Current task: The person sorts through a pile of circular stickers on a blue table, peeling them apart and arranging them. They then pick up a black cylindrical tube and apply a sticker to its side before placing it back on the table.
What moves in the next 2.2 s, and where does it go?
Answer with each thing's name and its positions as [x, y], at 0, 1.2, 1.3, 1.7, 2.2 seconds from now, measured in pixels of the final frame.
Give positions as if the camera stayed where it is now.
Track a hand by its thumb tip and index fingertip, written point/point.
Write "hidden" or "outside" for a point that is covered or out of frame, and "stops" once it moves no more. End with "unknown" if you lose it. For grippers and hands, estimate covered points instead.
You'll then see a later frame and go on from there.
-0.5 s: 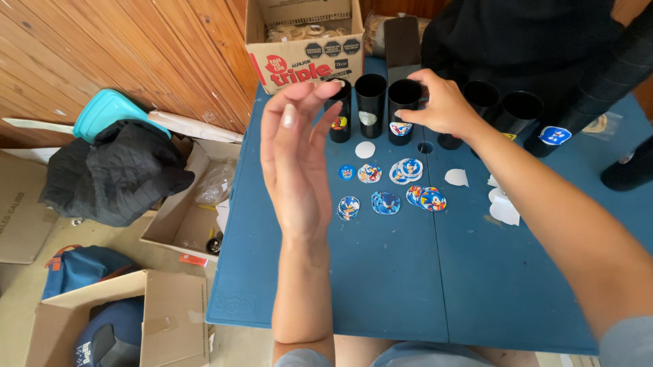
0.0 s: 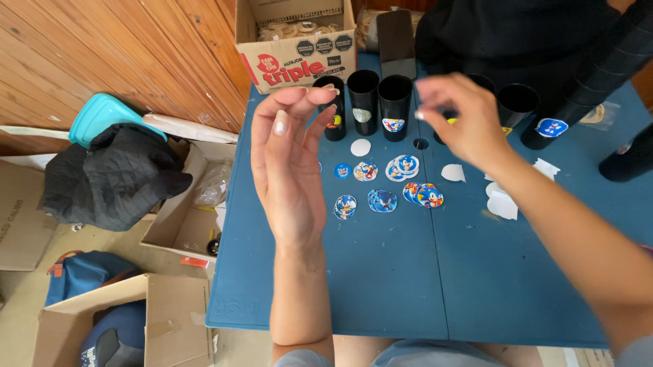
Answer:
black tube with blue-and-white Sonic sticker: [395, 107] [399, 105] [401, 105] [409, 95] [406, 97]
left hand: [284, 120]/[302, 100] [397, 116]/[396, 97] [397, 107]/[397, 100] [412, 99]/[404, 72] [380, 180]/[353, 166]
right hand: [419, 115]/[418, 88] [460, 181]/[461, 173] [461, 180]/[463, 173] [463, 180]/[464, 173] [456, 180]/[458, 178]

